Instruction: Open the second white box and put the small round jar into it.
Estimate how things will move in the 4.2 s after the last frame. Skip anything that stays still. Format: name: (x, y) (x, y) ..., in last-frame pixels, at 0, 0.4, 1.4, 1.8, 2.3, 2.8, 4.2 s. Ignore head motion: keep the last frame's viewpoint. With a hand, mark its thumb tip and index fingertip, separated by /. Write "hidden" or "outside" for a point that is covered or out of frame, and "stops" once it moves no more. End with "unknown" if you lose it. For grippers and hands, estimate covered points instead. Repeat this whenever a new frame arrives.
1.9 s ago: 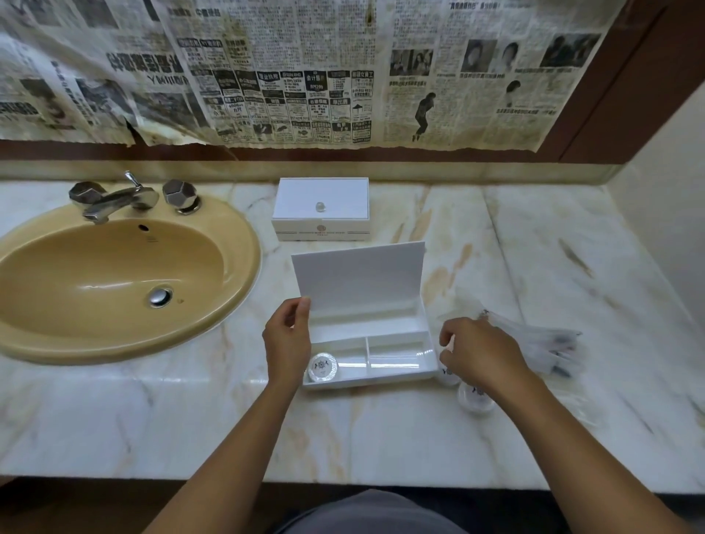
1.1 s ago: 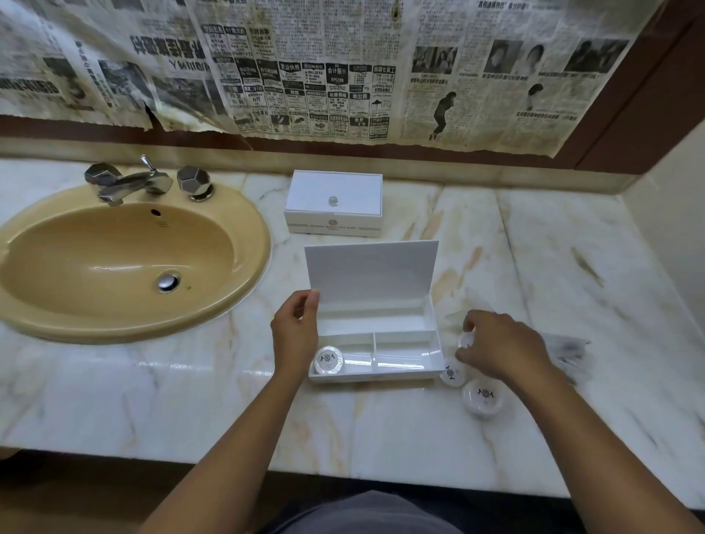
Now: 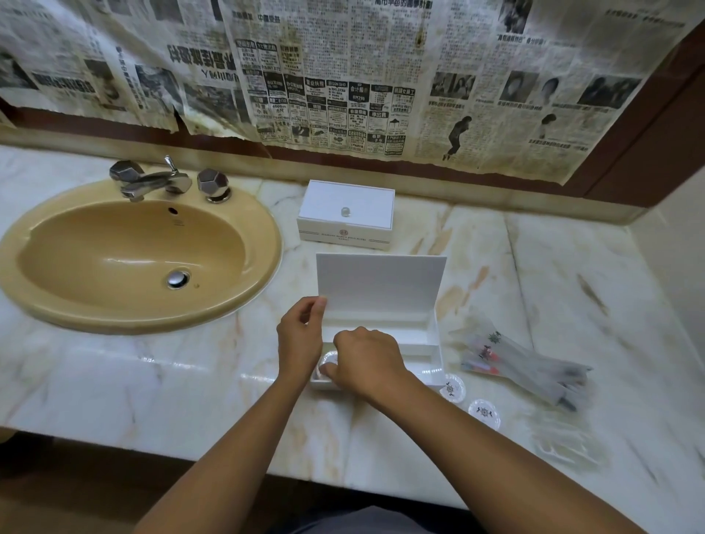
small round white jar: (452, 389) (452, 389) (448, 379) (458, 339) (329, 356) (324, 360) (331, 362)
small round white jar: (484, 414) (484, 414) (484, 414) (484, 414) (484, 414) (484, 414) (460, 396)
right hand: (323, 355)/(340, 346) (324, 353)/(336, 354) (445, 384)/(443, 363) (444, 343)/(456, 316) (328, 354)/(337, 347) (317, 361)/(333, 354) (460, 412)/(451, 387)

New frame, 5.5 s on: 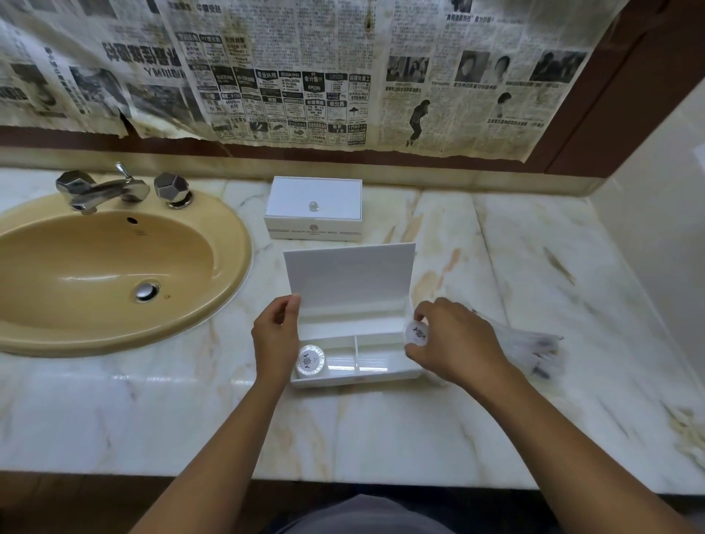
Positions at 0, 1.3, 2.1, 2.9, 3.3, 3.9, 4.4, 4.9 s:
small round white jar: (418, 333) (334, 363) hidden (343, 363) (343, 363) hidden hidden hidden
small round white jar: hidden (440, 363) (440, 363) (434, 358) (424, 326) (328, 361) (335, 362) (341, 364)
right hand: (409, 335)/(414, 313) (351, 346)/(339, 335) (337, 349)/(335, 342) (433, 362)/(429, 342) (412, 329)/(418, 310) (334, 354)/(333, 346) (340, 355)/(333, 347) (351, 325)/(344, 318)

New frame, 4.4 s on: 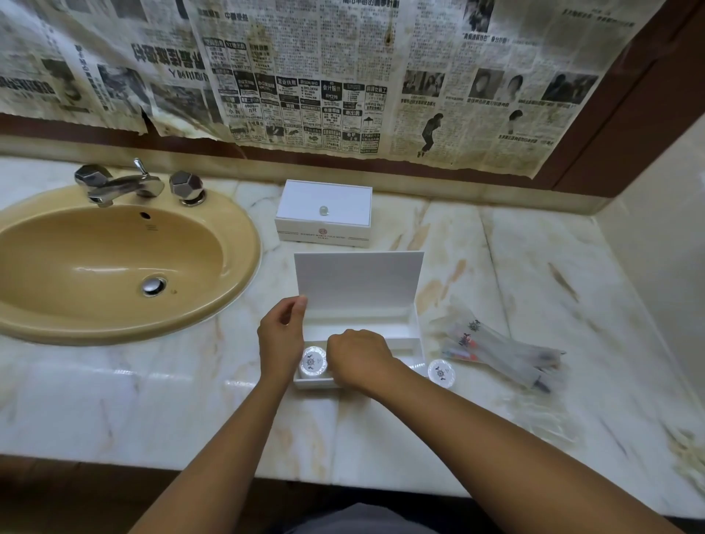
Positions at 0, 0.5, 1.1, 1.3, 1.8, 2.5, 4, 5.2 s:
small round white jar: (441, 372) (440, 371) (439, 369) (437, 367) (384, 330) hidden (343, 366) hidden
small round white jar: hidden hidden hidden hidden hidden (437, 374) (436, 367) (338, 363)
right hand: (344, 358)/(337, 349) (357, 328)/(349, 321) (433, 371)/(432, 348) (432, 372)/(432, 351) (371, 335)/(376, 306) (346, 352)/(338, 344) (433, 371)/(430, 350) (335, 357)/(346, 344)

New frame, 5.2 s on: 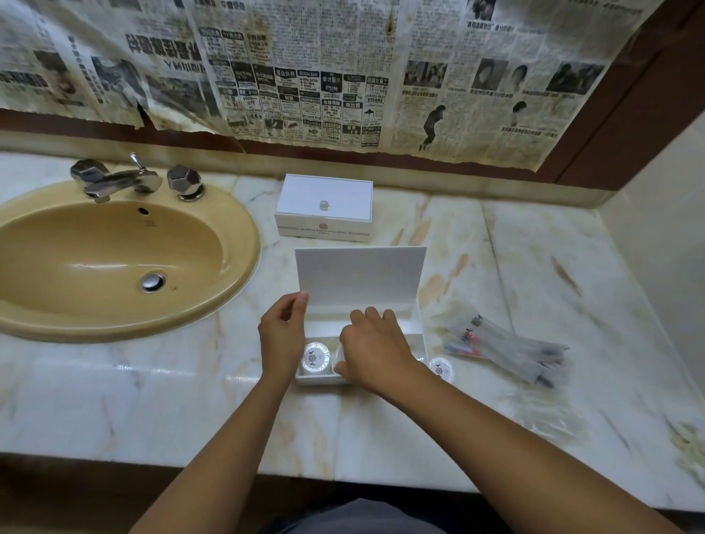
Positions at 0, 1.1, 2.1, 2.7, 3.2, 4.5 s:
small round white jar: (441, 369) (441, 369) (378, 327) (338, 360) (337, 361) (344, 360)
small round white jar: hidden hidden hidden (443, 375) (443, 375) (440, 359)
right hand: (337, 354)/(348, 340) (432, 334)/(424, 321) (367, 331)/(369, 306) (348, 353)/(346, 343) (342, 355)/(342, 339) (441, 365)/(441, 347)

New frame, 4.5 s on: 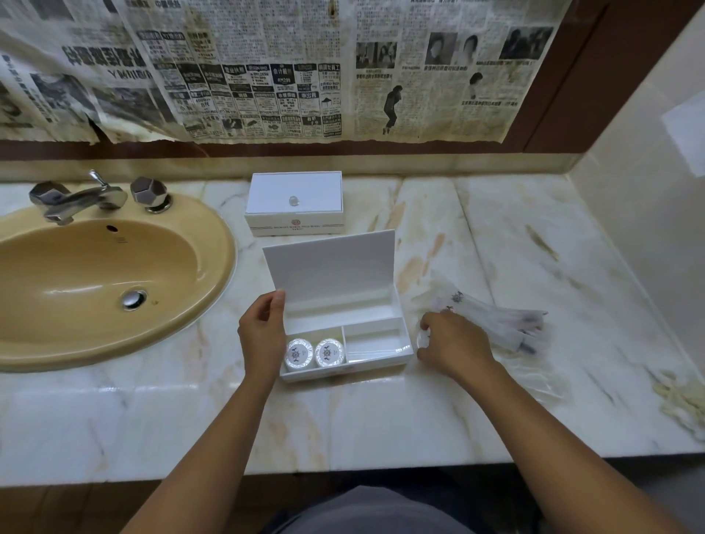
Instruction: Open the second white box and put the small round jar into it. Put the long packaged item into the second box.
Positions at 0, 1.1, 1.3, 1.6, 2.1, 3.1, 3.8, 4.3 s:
small round white jar: (423, 339) (325, 352) stops
bunch of long wrapped toothbrush packets: (492, 323) (492, 323) (492, 323) (492, 323) (480, 318) (467, 325) (460, 311) (460, 311)
clear packets of floss picks: (536, 381) (536, 381) (536, 381) (536, 381) (536, 381) hidden (509, 371) (494, 375)
right hand: (424, 345)/(423, 328) (327, 343)/(325, 333) (322, 348)/(320, 331) (355, 308)/(356, 289) (466, 336)/(461, 287) (468, 347)/(490, 326) (489, 360)/(503, 346) (477, 362)/(495, 348)

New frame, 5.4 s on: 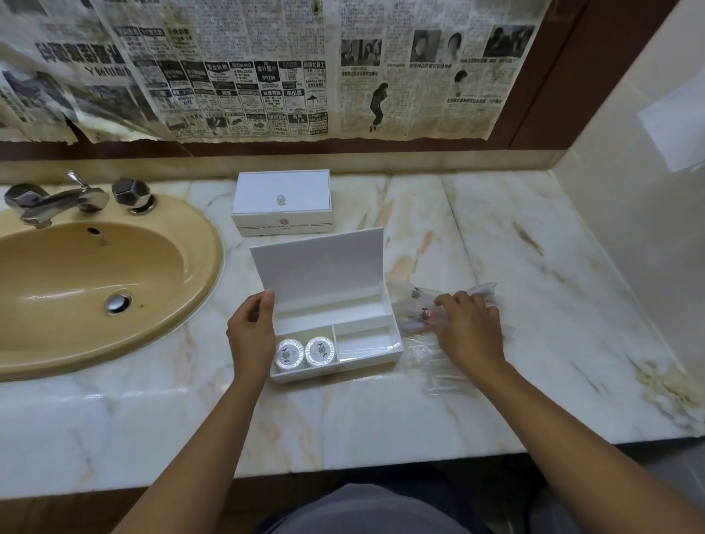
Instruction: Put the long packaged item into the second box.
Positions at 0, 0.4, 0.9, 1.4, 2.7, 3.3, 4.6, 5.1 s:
long wrapped toothbrush packet: (443, 313) (412, 268) (316, 306) (315, 317) (331, 313) (331, 313) hidden hidden
long wrapped toothbrush packet: hidden hidden hidden hidden (429, 316) (422, 284) (312, 316) (311, 319)
right hand: (447, 332)/(442, 311) (413, 273)/(409, 265) (322, 299)/(315, 303) (317, 308)/(312, 302) (431, 312)/(426, 311) (438, 279)/(422, 281) (322, 312)/(328, 316) (284, 321)/(305, 320)

